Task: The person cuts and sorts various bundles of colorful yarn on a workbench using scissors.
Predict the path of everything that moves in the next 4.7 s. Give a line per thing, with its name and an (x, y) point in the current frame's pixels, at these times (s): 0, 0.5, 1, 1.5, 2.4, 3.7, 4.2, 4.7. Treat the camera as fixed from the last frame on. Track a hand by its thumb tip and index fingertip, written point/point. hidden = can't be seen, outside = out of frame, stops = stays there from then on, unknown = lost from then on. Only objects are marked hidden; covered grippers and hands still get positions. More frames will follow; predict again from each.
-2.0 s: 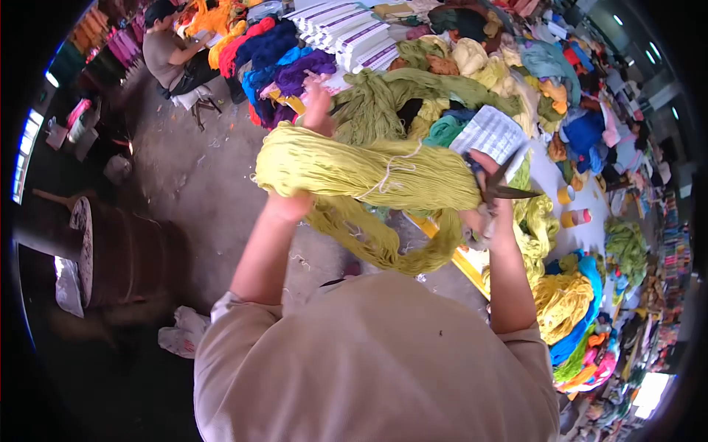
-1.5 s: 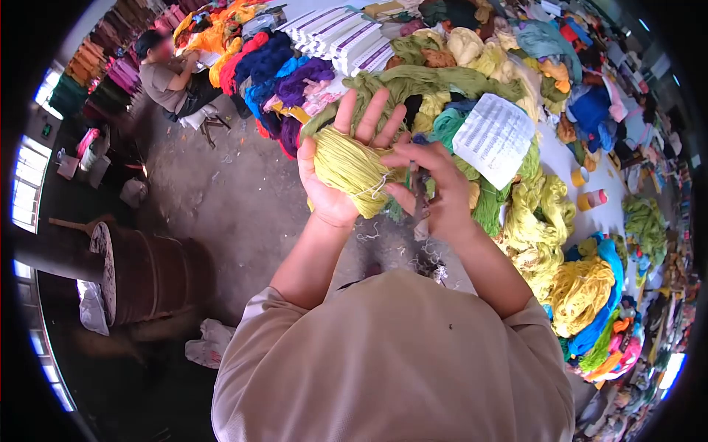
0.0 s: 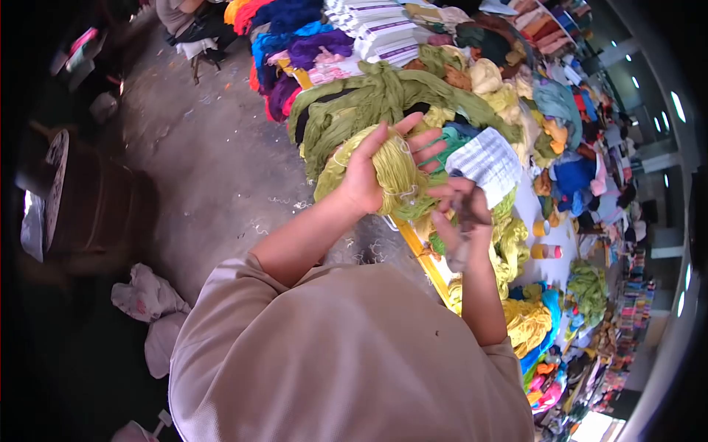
large metal scissors: (465, 215) (523, 271) (493, 203) (431, 173) (392, 182) (396, 180) (478, 286) (524, 261)
yellow-green yarn skein: (382, 171) (358, 159) (392, 164) (393, 163) (389, 136) (322, 155) (464, 93) (481, 92)
left hand: (384, 120)/(424, 118) (351, 102)/(378, 86) (413, 213)/(443, 112) (367, 99)/(419, 100) (346, 91)/(369, 125) (299, 115)/(314, 135) (546, 3)/(538, 13) (493, 85)/(490, 86)
right hand: (431, 215)/(445, 183) (492, 283)/(498, 252) (447, 218)/(476, 165) (423, 176)/(443, 140) (387, 201)/(374, 186) (394, 182)/(376, 184) (464, 284)/(474, 277) (521, 261)/(531, 258)

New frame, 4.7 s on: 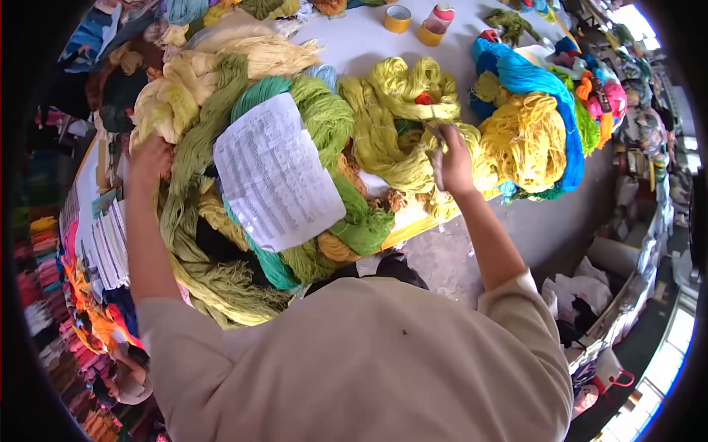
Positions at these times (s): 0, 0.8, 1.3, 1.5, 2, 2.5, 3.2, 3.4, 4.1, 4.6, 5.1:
large metal scissors: (439, 144) outside hidden hidden (457, 249) outside outside outside outside outside outside
yellow-green yarn skein: (166, 155) (195, 363) stops
yellow-green yarn skein: (412, 94) (459, 27) (577, 63) (543, 116) (327, 404) (293, 431) outside outside (298, 433) (294, 429) (294, 439)
left hand: (153, 142)/(158, 135) (268, 238)/(271, 227) (458, 148)/(467, 145) (419, 199)/(378, 167) outside outside outside outside outside outside outside
right hand: (436, 148)/(440, 129) outside unknown

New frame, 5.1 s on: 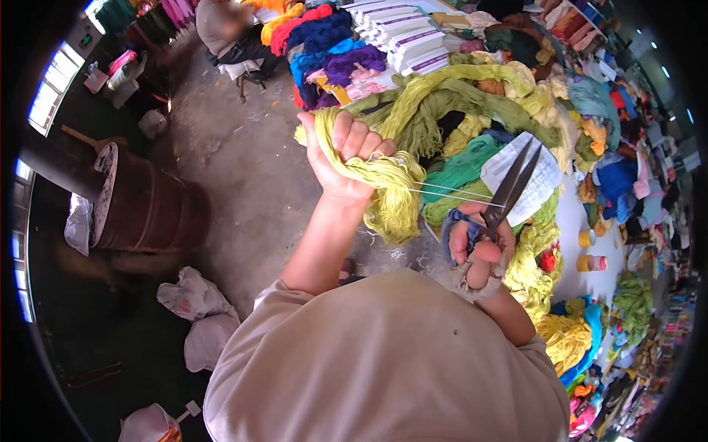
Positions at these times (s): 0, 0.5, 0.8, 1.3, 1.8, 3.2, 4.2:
large metal scissors: (493, 219) (528, 234) (429, 205) (478, 246) (481, 179) (381, 222) (499, 201)
yellow-green yarn skein: (382, 179) (319, 167) (353, 179) (333, 188) (371, 177) (333, 176) (336, 184)
left hand: (300, 114)/(334, 148) (251, 119)/(275, 137) (301, 117)/(318, 138) (258, 127)/(305, 140) (391, 200)/(393, 120) (275, 120)/(312, 141) (276, 129)/(308, 151)
right hand: (489, 254)/(461, 205) (530, 255)/(497, 227) (414, 209)/(412, 180) (463, 250)/(471, 224) (443, 204)/(460, 148) (373, 248)/(369, 233) (478, 218)/(481, 179)

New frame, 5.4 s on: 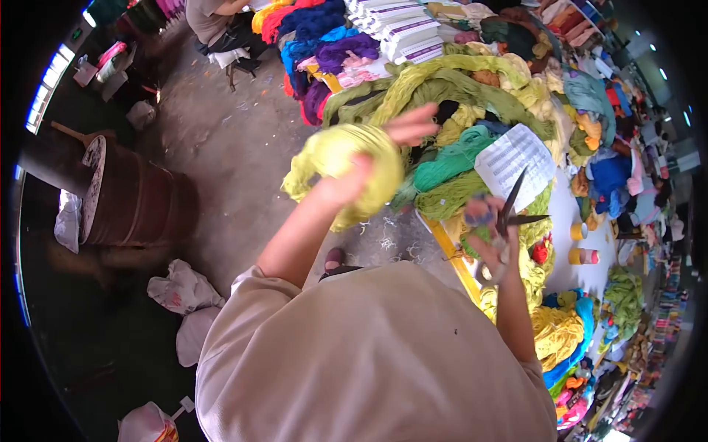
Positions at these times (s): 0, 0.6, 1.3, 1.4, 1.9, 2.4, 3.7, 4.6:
large metal scissors: (501, 223) (484, 178) (391, 208) (386, 209) (392, 221) (390, 208) (500, 231) (430, 231)
yellow-green yarn skein: (348, 166) (353, 157) (315, 162) (313, 163) (340, 168) (348, 171) (370, 172) (338, 190)
left hand: (353, 161)/(423, 134) (273, 139)/(302, 96) (267, 105)/(289, 136) (263, 107)/(287, 141) (274, 107)/(312, 136) (294, 113)/(333, 145) (419, 183)/(455, 159) (237, 120)/(259, 134)
right hand: (470, 239)/(487, 203) (459, 173)/(472, 141) (377, 232)/(374, 216) (374, 237)/(373, 219) (381, 251)/(381, 234) (378, 237)/(381, 219) (469, 244)/(488, 206) (415, 239)/(414, 206)

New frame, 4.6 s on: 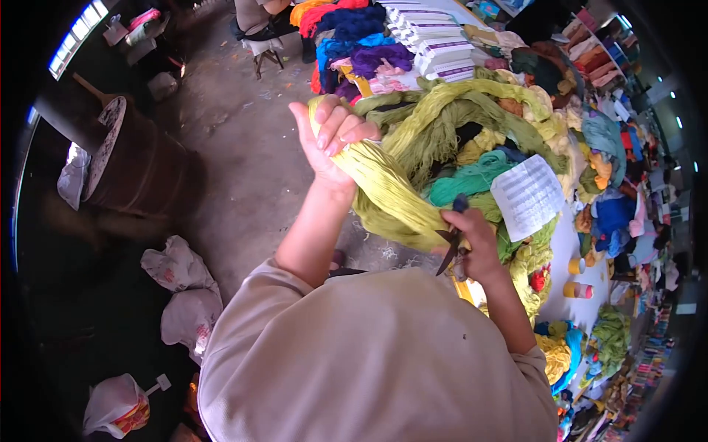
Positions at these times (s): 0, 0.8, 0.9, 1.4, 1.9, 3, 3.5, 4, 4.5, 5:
large metal scissors: (456, 239) (410, 223) (413, 221) (435, 218) (445, 190) (506, 214) (475, 210) (516, 184) (537, 188) (484, 184)
yellow-green yarn skein: (382, 186) (369, 159) (378, 165) (393, 164) (398, 178) (438, 177) (405, 174) (421, 166) (418, 172) (412, 176)
left hand: (293, 99)/(317, 117) (310, 101)/(350, 111) (320, 103)/(359, 118) (349, 109)/(379, 144) (356, 112)/(388, 145) (489, 220)/(509, 170) (332, 113)/(394, 86) (371, 113)/(425, 107) (319, 86)/(383, 56) (404, 115)/(410, 102)
right hand: (439, 245)/(446, 213) (402, 247)/(394, 232) (403, 243)/(395, 228) (415, 239)/(417, 218) (426, 198)/(429, 174) (463, 232)/(496, 184) (451, 221)/(477, 175) (481, 186)/(502, 159) (499, 191)/(516, 164) (458, 188)/(473, 163)

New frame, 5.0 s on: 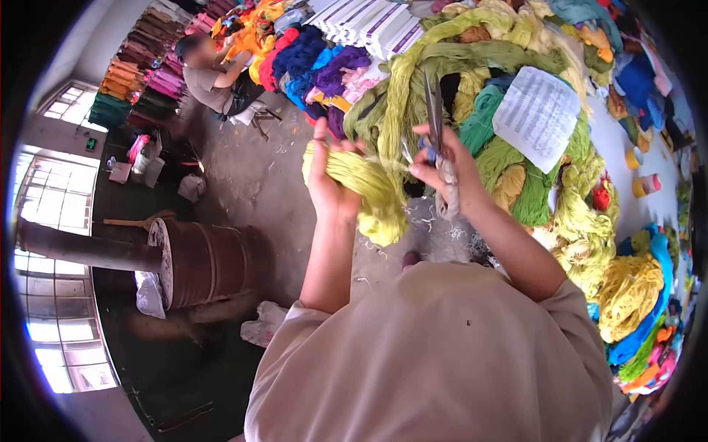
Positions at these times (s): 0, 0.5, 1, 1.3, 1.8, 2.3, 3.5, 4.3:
large metal scissors: (438, 149) (393, 205) (368, 202) (342, 207) (315, 201) (316, 196) (605, 220) (662, 177)
yellow-green yarn skein: (363, 186) (370, 148) (305, 178) (276, 182) (246, 180) (266, 178) (527, 32) (495, 39)
yellow-green yarn skein: (577, 193) (577, 193) (577, 193) (577, 193) (577, 193) (577, 193) (577, 193) (621, 182)
left hand: (315, 144)/(323, 124) (322, 119)/(329, 118) (283, 176)/(305, 188) (269, 177)/(294, 186) (248, 168)/(272, 179) (268, 166)/(286, 179) (551, 8)/(544, 20) (487, 78)/(492, 83)
right hand: (412, 171)/(414, 137) (399, 188)/(375, 213) (354, 220)/(361, 213) (331, 214)/(334, 219) (306, 210)/(315, 223) (310, 193)/(310, 216) (600, 223)/(611, 210) (649, 181)/(657, 169)

